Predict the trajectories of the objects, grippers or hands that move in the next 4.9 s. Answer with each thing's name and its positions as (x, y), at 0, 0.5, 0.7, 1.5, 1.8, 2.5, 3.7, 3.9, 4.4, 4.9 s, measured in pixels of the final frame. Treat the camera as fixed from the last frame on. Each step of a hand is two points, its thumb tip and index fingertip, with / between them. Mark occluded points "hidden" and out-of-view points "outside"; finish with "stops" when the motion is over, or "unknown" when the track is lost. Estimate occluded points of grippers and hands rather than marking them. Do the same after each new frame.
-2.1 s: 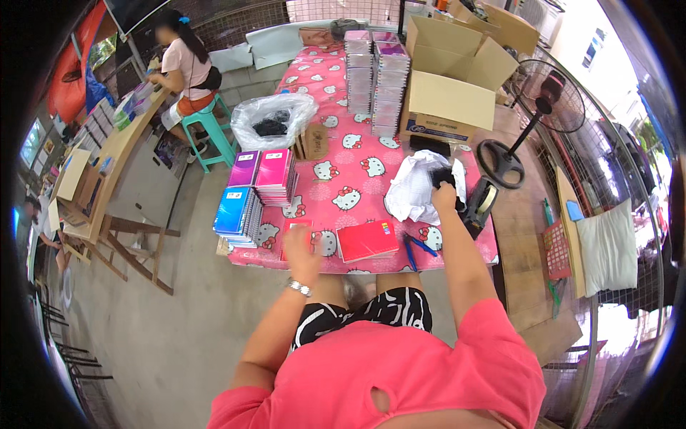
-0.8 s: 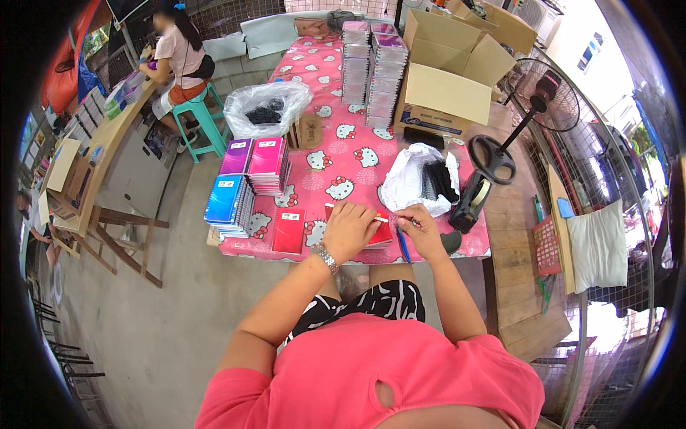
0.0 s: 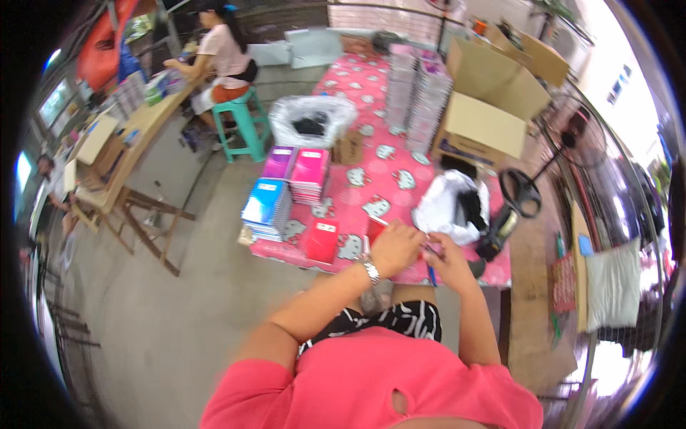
blue-handled pliers: (431, 270) (431, 270) (431, 270) (431, 270) (431, 270) (431, 270) (433, 260) (436, 260) (438, 259) (397, 242)
dark green stone: (477, 268) (468, 266) (470, 260) (429, 242) (434, 239) (424, 231) (477, 270) stops
red notebook: (390, 237) (394, 235) (395, 235) (401, 239) (405, 240) (400, 240) (409, 235) stops
black spiral binding coil: (427, 243) (405, 233) (405, 234) (409, 236) (409, 236) (405, 230) (414, 222) stops
left hand: (417, 249)/(420, 239) (418, 250)/(419, 241) (418, 251)/(421, 239) (415, 254)/(414, 235) (414, 253)/(410, 233) (395, 237)/(394, 221) (393, 227)/(387, 221) (392, 229)/(389, 221) stops
right hand: (430, 250)/(431, 237) (464, 270)/(474, 263) (466, 266)/(472, 257) (433, 246)/(426, 240) (433, 243)/(426, 236) (427, 230)/(412, 222) (428, 270)/(442, 252) (432, 270)/(447, 250) (435, 269)/(449, 252) (398, 256)/(409, 231)

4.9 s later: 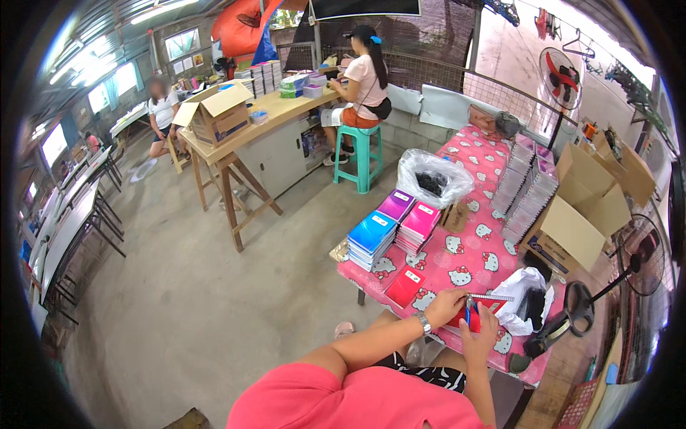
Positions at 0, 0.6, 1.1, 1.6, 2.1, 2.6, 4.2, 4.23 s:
blue-handled pliers: (469, 312) (468, 320) (470, 331) (491, 346) stops
red notebook: (479, 309) (484, 303) (487, 298) (410, 284) stops
left hand: (467, 299)/(468, 292) (461, 304)/(463, 301) (457, 299)/(461, 291) (418, 281)/(422, 271) (398, 297)/(405, 282) (409, 292)/(415, 280) (479, 325)/(486, 318) (479, 325)/(485, 318)
right hand: (465, 324)/(484, 306) (465, 329)/(481, 311) (472, 330)/(470, 320) (503, 317)/(508, 315) (514, 304)/(522, 300) (538, 306)/(540, 301) (487, 330)/(496, 317) (491, 330)/(498, 319)

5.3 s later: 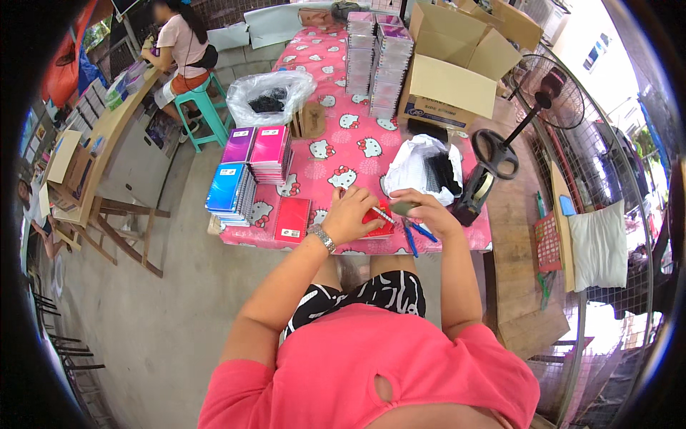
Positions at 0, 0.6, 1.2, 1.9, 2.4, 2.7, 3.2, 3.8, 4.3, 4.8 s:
blue-handled pliers: (415, 233) (415, 233) (415, 233) (415, 233) (413, 231) (393, 221) (355, 226) (408, 227) (412, 235) (412, 235)
dark green stone: (404, 207) (402, 208) (380, 193) (446, 220) (452, 233) stops
red notebook: (367, 216) (366, 216) (365, 212) (371, 207) (368, 204) (365, 206) (367, 205) (290, 210) (293, 219) (292, 219)
black spiral binding coil: (374, 209) (375, 209) (372, 204) (375, 196) (375, 191) (372, 192) (373, 192) hidden hidden hidden
left hand: (380, 225)/(374, 207) (380, 225)/(373, 204) (363, 210)/(358, 192) (359, 202)/(352, 192) (350, 202)/(345, 190) (349, 202)/(344, 194) (344, 206)/(343, 198) (279, 212)/(277, 207) (280, 232)/(272, 225) (364, 221)/(359, 208)
right hand: (409, 216)/(396, 205) (409, 208)/(393, 198) (389, 200)/(378, 194) (435, 221)/(443, 214) (407, 236)/(416, 220) (393, 227)/(404, 207) (357, 229)/(362, 207) (407, 228)/(411, 220) (426, 176)/(432, 171) (441, 166)/(440, 156)

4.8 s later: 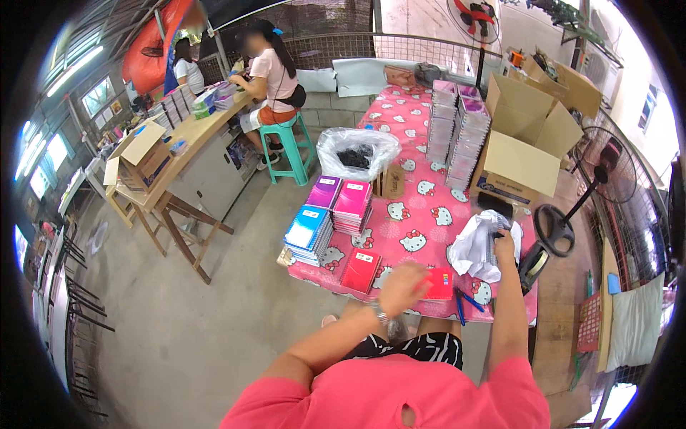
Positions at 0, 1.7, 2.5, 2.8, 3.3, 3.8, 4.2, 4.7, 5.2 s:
dark green stone: (498, 304) (498, 304) (480, 271) (459, 274) (457, 273) (448, 265) (437, 268) (495, 288) (498, 301)
red notebook: (429, 283) (427, 277) (420, 277) (425, 278) (426, 277) (424, 278) (423, 278) (427, 274) (428, 266)
black spiral binding coil: hidden (452, 279) (421, 270) (426, 274) (427, 274) (426, 272) (426, 273) (428, 264) (434, 253)
left hand: (422, 284)/(420, 271) (437, 284)/(441, 274) (429, 286)/(426, 273) (433, 289)/(428, 272) (433, 290)/(426, 271) (420, 280)/(415, 261) (417, 276)/(412, 260) (414, 267)/(408, 257) (408, 258)/(407, 256)
right hand: (497, 240)/(498, 229) (450, 287)/(449, 275) (478, 283)/(474, 268) (462, 282)/(448, 273) (456, 284)/(446, 273) (448, 274)/(439, 262) (444, 271)/(430, 259) (483, 292)/(491, 283) (456, 307)/(466, 293)

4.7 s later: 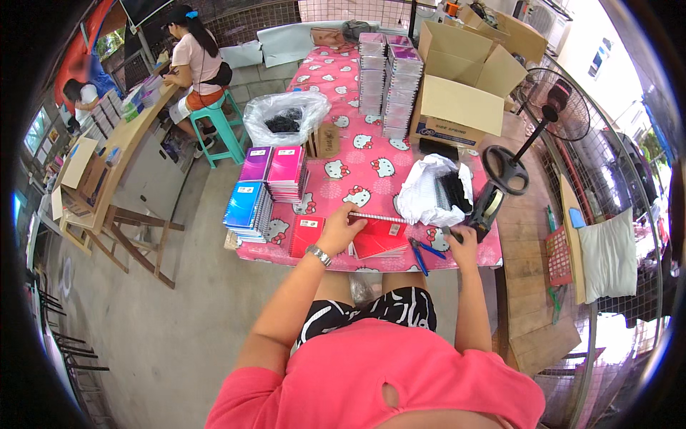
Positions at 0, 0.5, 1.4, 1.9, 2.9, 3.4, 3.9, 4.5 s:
blue-handled pliers: (422, 252) (419, 252) (367, 242) (421, 252) stops
dark green stone: (456, 234) (461, 247) stops
red notebook: (378, 228) (378, 220) (371, 212) (307, 239) stops
black spiral binding coil: (379, 218) (383, 205) (373, 203) hidden hidden hidden hidden hidden
black spiral binding coil: hidden hidden hidden hidden hidden (439, 207) (414, 230) (407, 231)
left hand: (365, 223)/(358, 214) (357, 214)/(356, 213) (345, 219)/(346, 210) (310, 217)/(311, 211) (311, 237)/(306, 224) (382, 248)/(385, 242) (386, 231)/(383, 223) (393, 234)/(393, 225)
right hand: (444, 239)/(450, 229) (418, 258)/(426, 242) (371, 240)/(365, 233) (422, 214)/(425, 210) (433, 199)/(438, 192) (440, 212)/(434, 198) (409, 233)/(408, 223) (409, 239)/(408, 223)

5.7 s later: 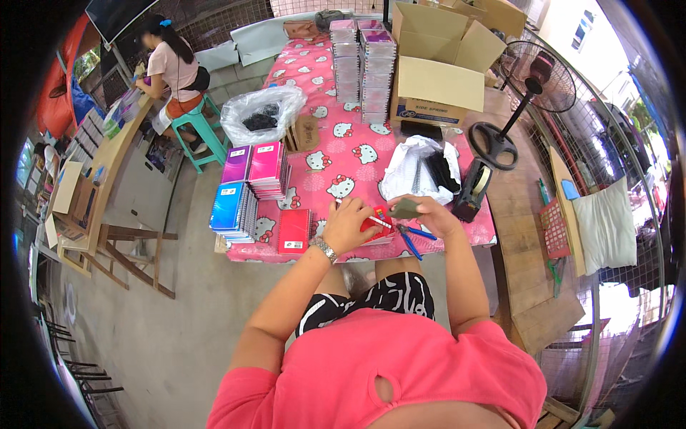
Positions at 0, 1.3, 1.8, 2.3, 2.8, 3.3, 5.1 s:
blue-handled pliers: (412, 237) (412, 237) (412, 237) (412, 237) (406, 235) (368, 231) (415, 239)
dark green stone: (404, 209) (393, 205) (384, 198) (426, 205) (451, 230) (451, 230) hidden
red notebook: (366, 221) (365, 223) (367, 222) (372, 221) (367, 211) (372, 212) (301, 227)
black spiral binding coil: (372, 218) (370, 215) (373, 214) (374, 210) (370, 198) (374, 200) hidden
left hand: (378, 231)/(371, 215) (362, 219)/(358, 204) (362, 216)/(358, 202) (358, 212)/(354, 201) (348, 208)/(344, 206) (351, 215)/(346, 207) (295, 237)/(286, 231)
right hand: (410, 212)/(396, 209) (399, 212)/(381, 204) (390, 200)/(373, 191) (421, 215)/(425, 205) (406, 243)/(415, 226) (372, 244)/(378, 222) (438, 171)/(438, 170)

